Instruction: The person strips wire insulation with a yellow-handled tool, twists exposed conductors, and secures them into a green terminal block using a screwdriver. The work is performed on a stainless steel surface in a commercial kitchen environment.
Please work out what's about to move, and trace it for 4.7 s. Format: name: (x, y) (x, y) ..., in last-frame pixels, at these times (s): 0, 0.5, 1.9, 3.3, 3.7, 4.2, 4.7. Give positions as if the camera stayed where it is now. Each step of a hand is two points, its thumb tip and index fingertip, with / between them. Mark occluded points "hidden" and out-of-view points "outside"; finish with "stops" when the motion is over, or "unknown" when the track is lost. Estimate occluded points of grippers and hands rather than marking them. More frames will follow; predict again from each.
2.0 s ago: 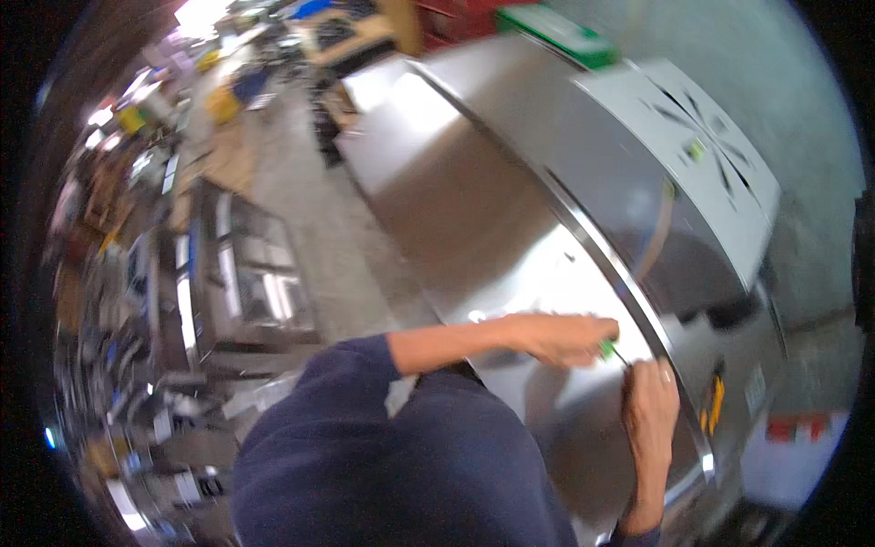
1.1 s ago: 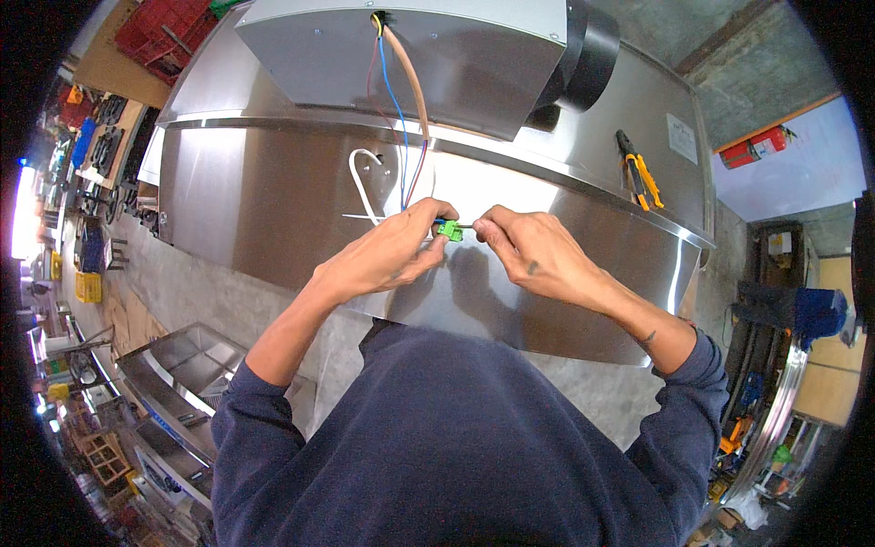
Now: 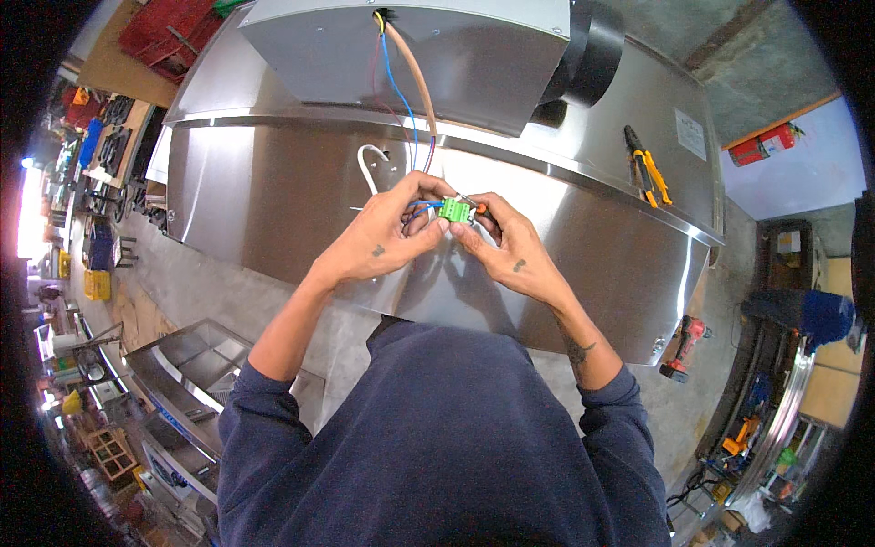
green terminal block: (455, 211) (465, 213) (368, 296) (384, 252) (393, 256) stops
small black and orange screwdriver: (480, 208) (485, 219) (419, 237) (453, 227) (448, 233) stops
bundle of blue, red and black wires: (424, 148) (421, 154) hidden (451, 176) stops
left hand: (442, 222)/(443, 189) (429, 217)/(425, 202) (398, 292)/(377, 277) (396, 269)/(381, 243) (403, 274)/(386, 244) stops
right hand: (461, 223)/(463, 207) (468, 234)/(474, 205) (396, 250)/(396, 245) (417, 225)/(412, 229) (415, 230)/(410, 237) (410, 234)/(406, 241) (407, 236)/(408, 236)

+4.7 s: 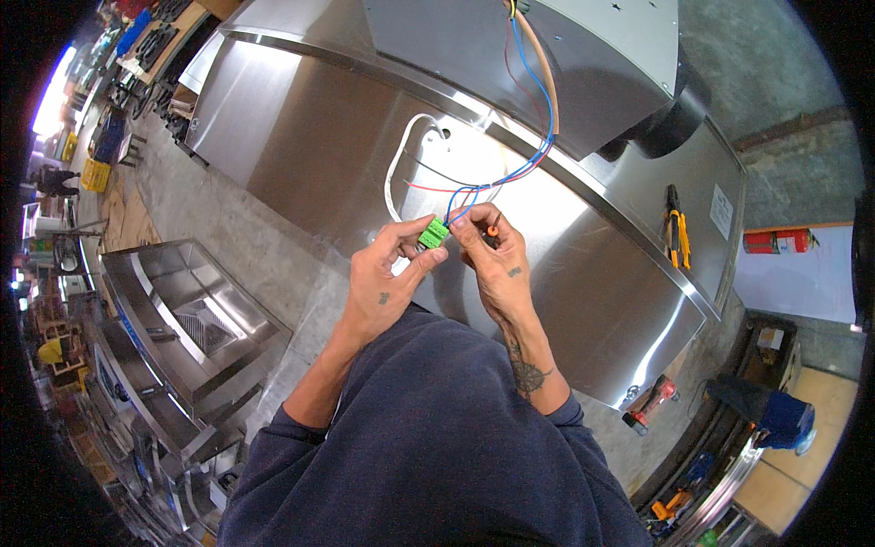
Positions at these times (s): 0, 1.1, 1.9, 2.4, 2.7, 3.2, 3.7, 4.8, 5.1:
green terminal block: (433, 234) (468, 249) (456, 234) (466, 237) (479, 244) (482, 237) (483, 235) (488, 240) (488, 242)
small black and orange screwdriver: (492, 232) (511, 238) (491, 243) (496, 243) (512, 252) (517, 244) (515, 244) (523, 248) (527, 247)
bundle of blue, red and black wires: (510, 178) (511, 179) (491, 167) (510, 170) (520, 173) stops
left hand: (440, 257)/(429, 219) (475, 272)/(475, 213) (469, 251)/(465, 211) (479, 256)/(476, 217) (488, 260)/(489, 222) (491, 256)/(491, 216) (491, 255)/(492, 216) (498, 259)/(500, 219) (496, 260)/(498, 221)
right hand: (455, 220)/(452, 221) (483, 228)/(476, 229) (487, 255)/(490, 235) (503, 262)/(498, 239) (522, 269)/(516, 248) (522, 251)/(526, 248) (525, 247)/(530, 248) stops

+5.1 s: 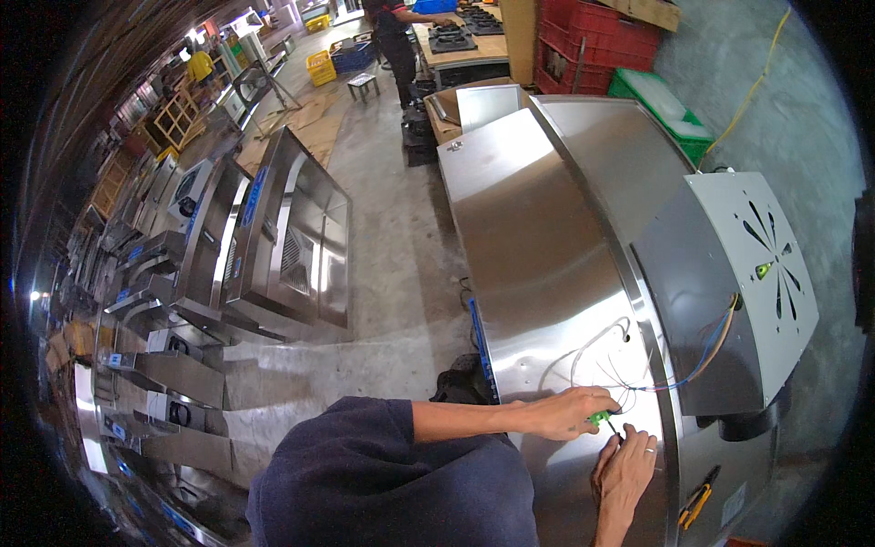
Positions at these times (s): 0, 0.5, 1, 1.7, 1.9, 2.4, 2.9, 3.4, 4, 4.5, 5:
green terminal block: (599, 417) (600, 415) (595, 403) (592, 405) (589, 406) (587, 405) (593, 410) (596, 417) (588, 418) (585, 419) (581, 410)
small black and orange screwdriver: (619, 438) (618, 438) (610, 424) (606, 425) (604, 427) (623, 429) (612, 417) (608, 427) (601, 431) (597, 434) (589, 431)
bundle of blue, red and black wires: (659, 388) (660, 382) (661, 375) (655, 377) (652, 378) (649, 382) (648, 382) (648, 385) (644, 382) (637, 379) (633, 377)
left hand: (594, 432)/(616, 408) (596, 429)/(620, 406) (590, 424)/(613, 400) (587, 418)/(613, 399) (585, 420)/(608, 402) (581, 422)/(601, 395) (585, 426)/(595, 394) (614, 357)/(618, 346) (605, 380)/(599, 390) (588, 385)/(588, 374) (587, 379)/(588, 369)
right hand: (619, 440)/(626, 438) (612, 447)/(621, 441) (601, 440)/(613, 436) (607, 424)/(604, 438) (610, 420)/(590, 443) (625, 423)/(614, 417) (611, 406)/(597, 403) (607, 418)/(591, 416) (598, 420)/(587, 409) (593, 419)/(583, 414) (584, 412)/(580, 411)

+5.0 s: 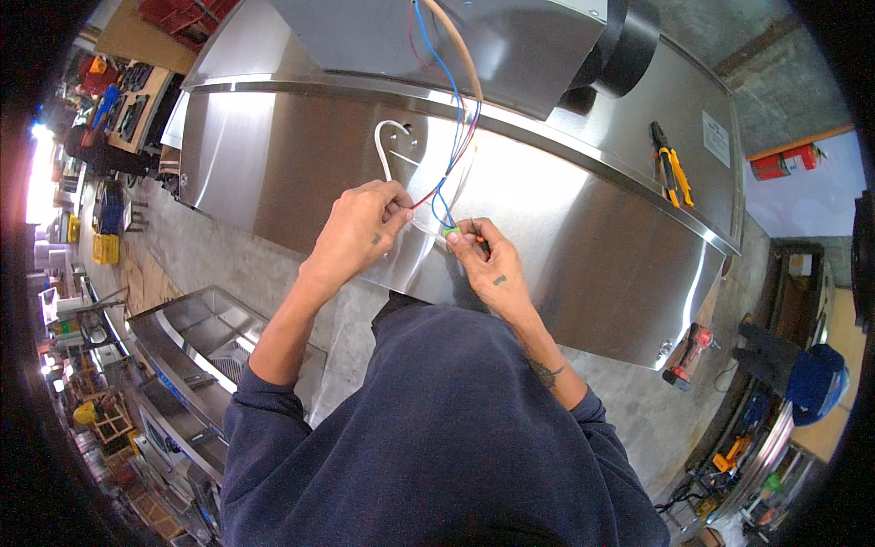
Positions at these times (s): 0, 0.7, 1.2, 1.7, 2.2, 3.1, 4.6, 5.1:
green terminal block: (450, 235) (450, 240) (447, 242) (449, 239) (448, 240) (451, 240) hidden (462, 207)
small black and orange screwdriver: (480, 241) (478, 240) (474, 240) (476, 239) (476, 239) (480, 238) hidden (529, 223)
bundle of blue, red and black wires: (454, 161) (453, 161) (455, 163) (467, 157) (470, 162) (485, 160) (503, 154) (496, 145)
left hand: (411, 215)/(404, 205) (416, 224)/(414, 222) (424, 223)/(421, 222) (423, 201)/(422, 198) (434, 208)/(434, 203) (441, 214)/(438, 202) (477, 229)/(472, 201) (474, 230)/(465, 195)
right hand: (450, 236)/(455, 235) (448, 236)/(450, 237) (449, 239)/(446, 239) (448, 237)/(446, 235) (448, 238)/(447, 235) (451, 235)/(449, 237) (482, 213)/(479, 220) (529, 198)/(521, 196)

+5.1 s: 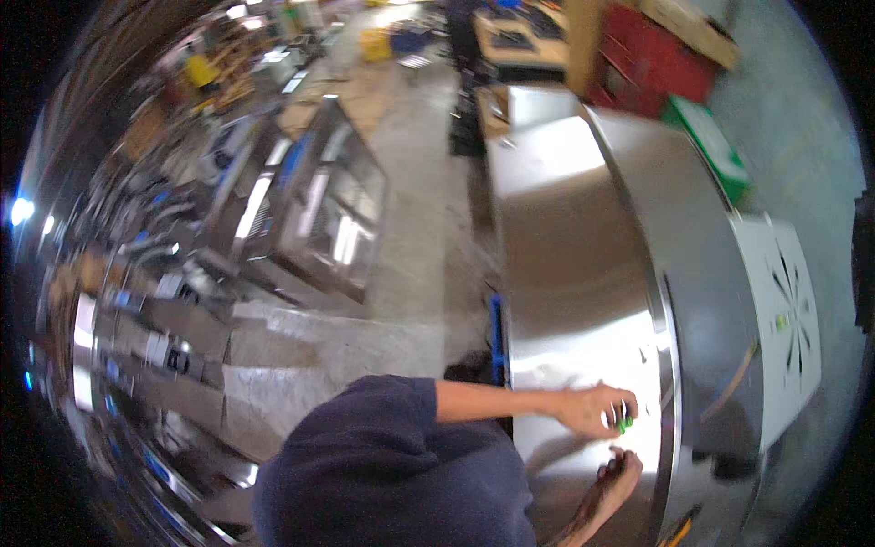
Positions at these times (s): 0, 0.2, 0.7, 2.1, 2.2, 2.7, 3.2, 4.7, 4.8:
small black and orange screwdriver: (614, 464) (632, 449) (629, 440) (630, 453) (632, 456) (634, 453) (632, 456) (624, 443) (623, 438)
bundle of blue, red and black wires: (671, 418) (673, 416) (678, 409) (667, 415) (670, 419) (671, 416) (667, 415) (670, 404) (671, 400)
right hand: (634, 454)/(630, 447) (625, 453)/(633, 443) (619, 442)/(634, 438) (632, 453)/(636, 451) (632, 455)/(638, 453) (634, 454)/(641, 455) (632, 458)/(638, 460) (617, 454)/(627, 454) (618, 449)/(627, 450)

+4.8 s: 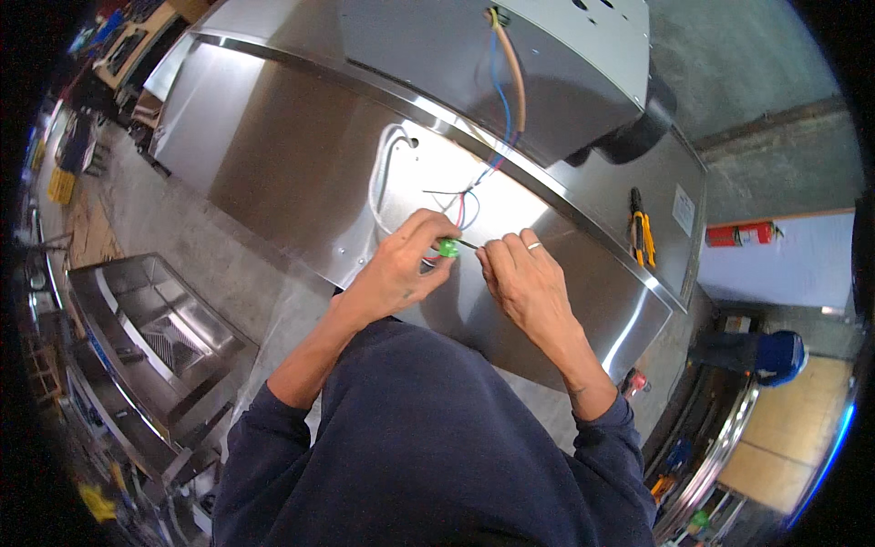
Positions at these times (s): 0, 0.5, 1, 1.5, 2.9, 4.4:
bundle of blue, red and black wires: (485, 174) (495, 177) (492, 177) (499, 179) (496, 192) (505, 197)
left hand: (452, 262)/(460, 234) (454, 262)/(464, 237) (456, 265)/(468, 239) (463, 268)/(475, 240) (450, 230)/(437, 214) (449, 229)/(449, 221)
right hand: (488, 262)/(496, 256) (485, 261)/(500, 256) (487, 262)/(500, 261) (485, 271)/(498, 259) (453, 256)/(449, 266) (449, 262)/(452, 269)

